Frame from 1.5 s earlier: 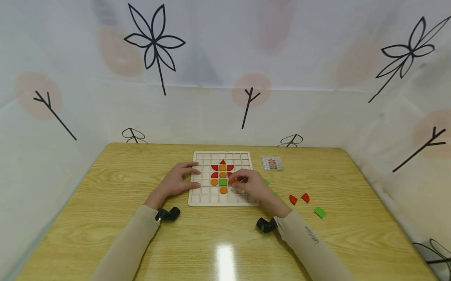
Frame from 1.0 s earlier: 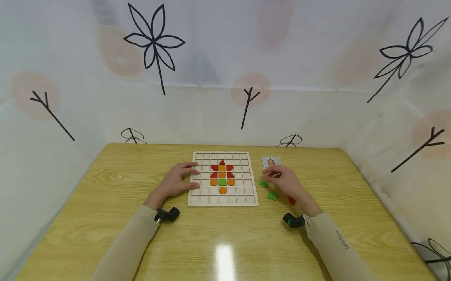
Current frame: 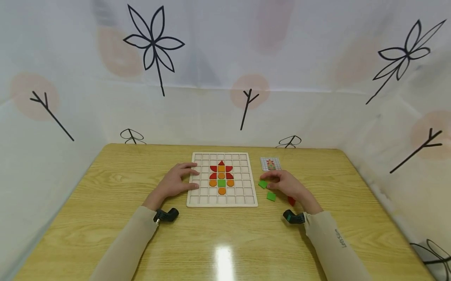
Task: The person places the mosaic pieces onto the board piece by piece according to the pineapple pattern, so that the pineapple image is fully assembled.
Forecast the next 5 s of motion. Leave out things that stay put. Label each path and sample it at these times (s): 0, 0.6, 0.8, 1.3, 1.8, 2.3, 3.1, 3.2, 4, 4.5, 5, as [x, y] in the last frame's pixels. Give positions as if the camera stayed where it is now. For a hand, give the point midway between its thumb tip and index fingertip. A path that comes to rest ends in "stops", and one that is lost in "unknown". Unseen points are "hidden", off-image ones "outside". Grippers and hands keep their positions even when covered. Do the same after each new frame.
green square mosaic piece: [263, 184] [263, 183] [263, 183] [263, 181] [244, 185] [231, 190] stops
right hand: [273, 183] [270, 183] [271, 183] [271, 182] [255, 185] [242, 190] [245, 188] [249, 186] [282, 193] stops

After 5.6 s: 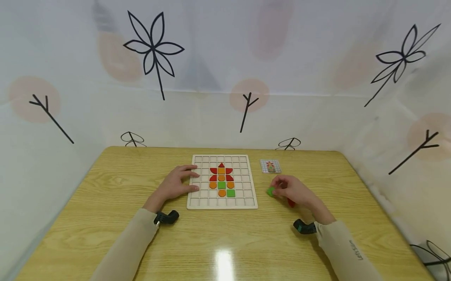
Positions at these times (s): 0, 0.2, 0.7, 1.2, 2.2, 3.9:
green square mosaic piece: [271, 191] [264, 190] [239, 188] [218, 189] [214, 195] [213, 193]
right hand: [281, 191] [275, 188] [251, 187] [231, 190] [225, 192] [254, 179]

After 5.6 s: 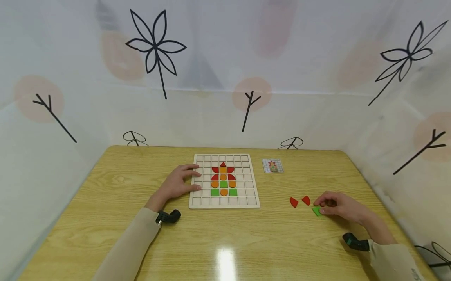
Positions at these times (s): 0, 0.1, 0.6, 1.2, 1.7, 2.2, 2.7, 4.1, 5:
green square mosaic piece: hidden [317, 211] [317, 210] [317, 206] [294, 197] [257, 196] [231, 198] [224, 201] [224, 201]

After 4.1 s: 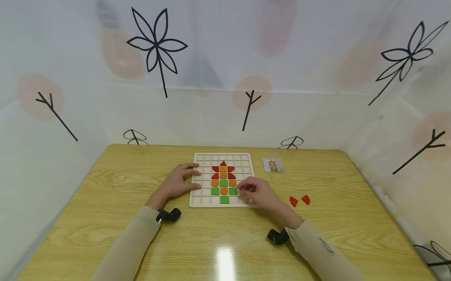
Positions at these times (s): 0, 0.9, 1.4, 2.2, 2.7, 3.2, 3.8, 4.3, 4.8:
red quarter-circle mosaic piece: [306, 200] [306, 200] [307, 199] [305, 193] [277, 189] [239, 196] [235, 199] stops
right hand: [248, 192] [316, 196] [317, 199] [316, 193] [287, 189] [249, 196] [244, 200] [243, 200] unknown

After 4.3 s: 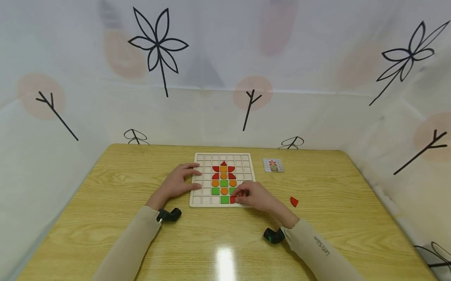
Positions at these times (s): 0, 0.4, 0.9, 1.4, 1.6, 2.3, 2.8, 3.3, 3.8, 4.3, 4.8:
red quarter-circle mosaic piece: [294, 201] [294, 201] [294, 201] [294, 201] [294, 202] [293, 199] [293, 197] [291, 195] [283, 193] [249, 191] [222, 192]

